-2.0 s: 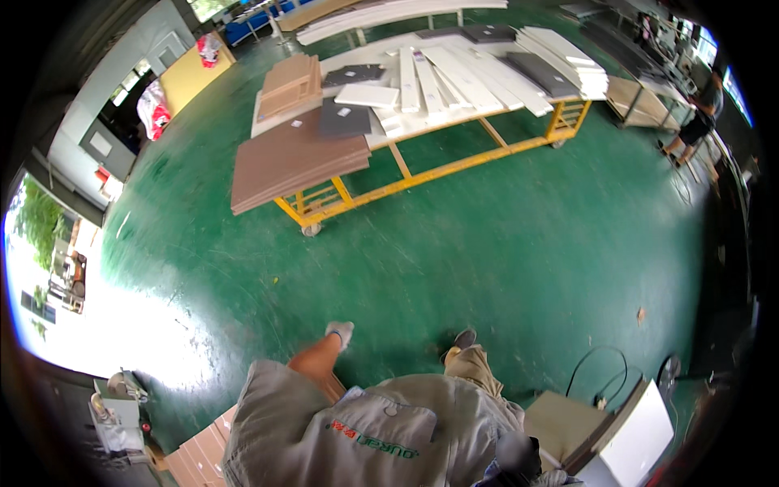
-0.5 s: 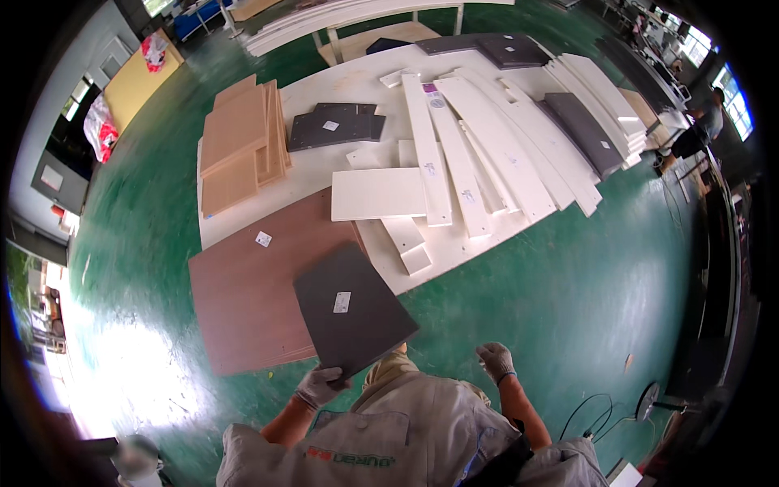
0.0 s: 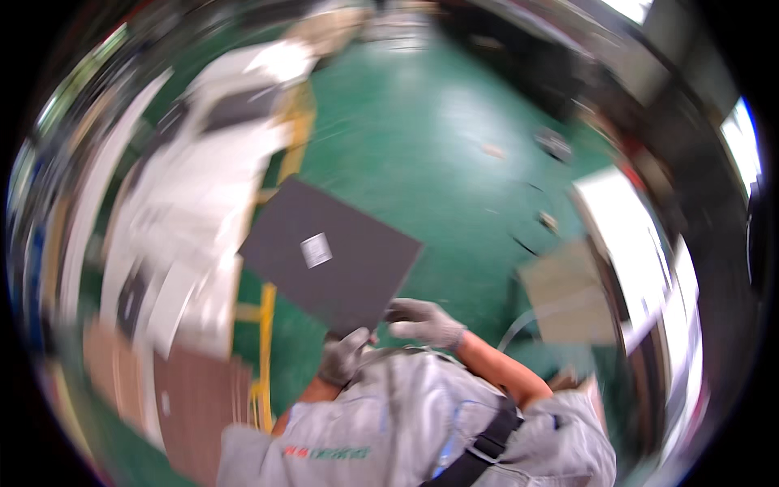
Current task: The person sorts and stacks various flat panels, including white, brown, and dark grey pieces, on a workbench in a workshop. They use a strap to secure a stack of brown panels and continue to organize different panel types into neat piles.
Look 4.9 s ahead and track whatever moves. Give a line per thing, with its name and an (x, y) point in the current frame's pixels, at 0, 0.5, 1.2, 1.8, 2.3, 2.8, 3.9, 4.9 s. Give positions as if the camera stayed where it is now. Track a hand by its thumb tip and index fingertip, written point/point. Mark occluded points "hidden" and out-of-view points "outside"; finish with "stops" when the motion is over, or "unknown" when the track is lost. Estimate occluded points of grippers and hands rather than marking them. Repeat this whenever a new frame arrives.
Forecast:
dark grey rectangular panel: (329, 256) (599, 253) (643, 257) (629, 261) (624, 262) (624, 262) (640, 255) (651, 251)
left hand: (360, 335)/(365, 330) (534, 278)/(531, 282) (580, 209)/(573, 194) (584, 187)/(572, 169) (589, 178)/(576, 171) (581, 176)/(569, 176) (587, 177)/(579, 176) (482, 317)/(465, 313)
right hand: (390, 328)/(380, 315) (600, 287)/(599, 282) (656, 283)/(658, 280) (640, 285)/(647, 289) (640, 302)/(643, 313) (634, 298)/(637, 311) (639, 285)/(645, 295) (567, 256)/(582, 238)

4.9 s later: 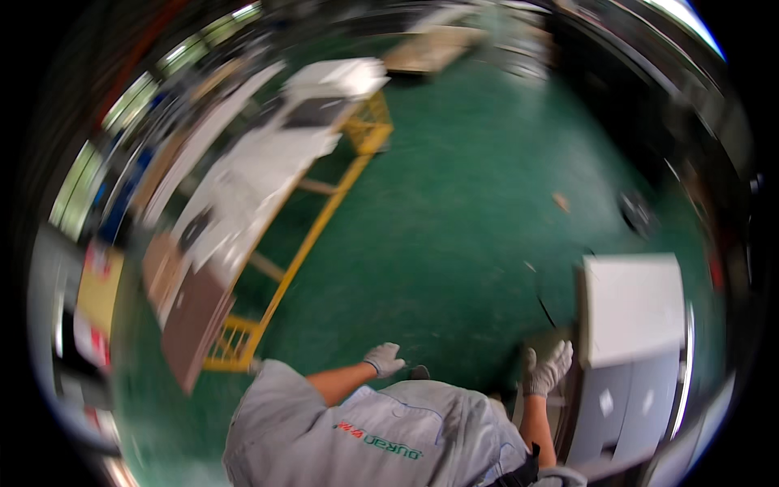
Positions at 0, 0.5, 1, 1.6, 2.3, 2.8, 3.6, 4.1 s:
short white strip panel: hidden (252, 201) (252, 201) hidden hidden (256, 195) (254, 200) (288, 243)
long white strip panel: hidden (221, 220) (221, 220) (233, 210) (243, 228) (243, 228) (243, 228) hidden
long white strip with purple sticker: hidden (236, 208) (236, 208) (236, 208) (238, 194) (228, 225) (228, 225) hidden
small white rectangular panel: hidden (209, 257) (209, 257) (209, 257) (201, 279) (196, 283) (196, 283) hidden
small narrow white board: hidden (229, 268) (229, 268) (229, 268) (216, 266) (211, 264) (208, 261) hidden
left hand: (401, 362)/(394, 351) (314, 362)/(310, 366) (251, 263)/(245, 269) (268, 224)/(268, 227) (227, 280)/(226, 274) (237, 275)/(229, 267) (237, 275)/(229, 268) (290, 221)/(298, 225)
right hand: (530, 352)/(561, 339) (407, 309)/(419, 295) (384, 241)/(385, 243) (307, 240)/(307, 240) (272, 215)/(278, 194) (268, 215)/(275, 196) (270, 221)/(277, 213) (282, 304)/(301, 290)

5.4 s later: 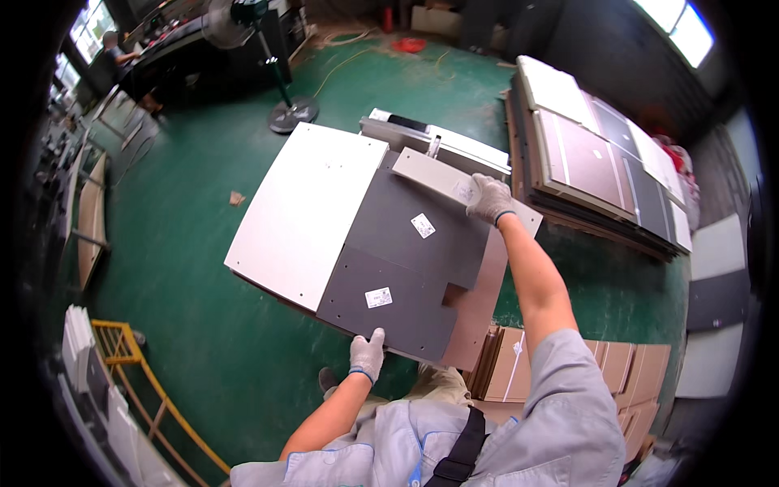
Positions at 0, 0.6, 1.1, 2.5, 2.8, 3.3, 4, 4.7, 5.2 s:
short white strip panel: (460, 187) (448, 184) (433, 154) stops
stack of white, grey and brown panels: (365, 241) (365, 241) (365, 241) (371, 238) (371, 233) (365, 219) stops
white plastic strap: (364, 376) (364, 376) (364, 376) (364, 376) (364, 376) (364, 376) (364, 376) (512, 253) (456, 220)
left hand: (378, 332)/(377, 337) (372, 336)/(371, 335) (270, 294)/(253, 287) (329, 141)/(327, 129) (342, 147)/(332, 156) (331, 134)/(323, 141) (324, 128)/(323, 137) (354, 152)/(364, 154) (458, 84)/(460, 85)
right hand: (470, 213)/(476, 179) (449, 187)/(452, 169) (497, 306)/(511, 296) (271, 291)/(275, 289) (274, 290)/(283, 290) (268, 274)/(274, 276) (294, 318)/(297, 329) (409, 191)/(415, 191) (406, 277)/(424, 279)

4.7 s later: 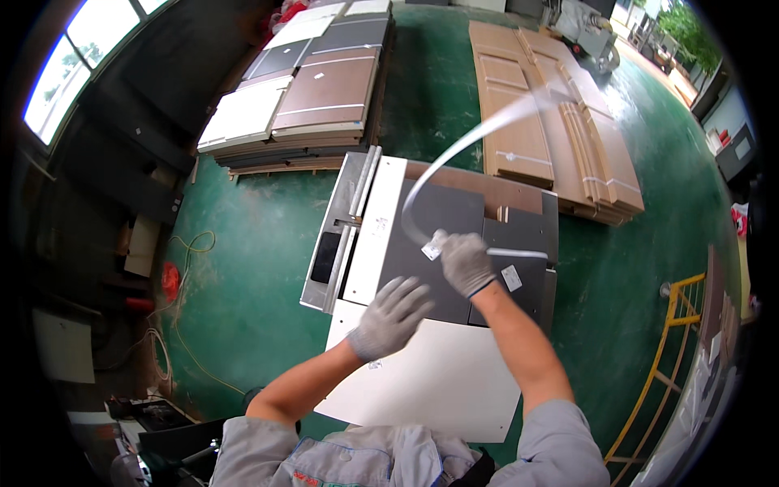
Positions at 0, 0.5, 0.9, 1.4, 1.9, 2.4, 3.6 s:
dark grey rectangular panel: (432, 243) (432, 243) (432, 243) (432, 243) (433, 250) (426, 243) (438, 203)
short white strip panel: (376, 229) (376, 229) (376, 229) (376, 229) (375, 227) (369, 225) (386, 192)
stack of white, grey and brown panels: (438, 304) (438, 304) (438, 304) (438, 304) (441, 305) (434, 301) (448, 267)
white plastic strap: (444, 158) (406, 216) (445, 220) (464, 249) (470, 238) (461, 226) (470, 191)
left hand: (412, 313)/(422, 297) (275, 198)/(274, 196) (321, 200)/(323, 200) (331, 293)/(313, 276) (331, 359)/(328, 345) (304, 377)/(320, 379) (356, 349)/(370, 345)
right hand: (452, 244)/(449, 239) (536, 235)/(537, 218) (572, 239)/(575, 231) (575, 266)/(587, 257) (512, 363)/(518, 363) (513, 404)/(509, 397) (518, 379)/(517, 374)

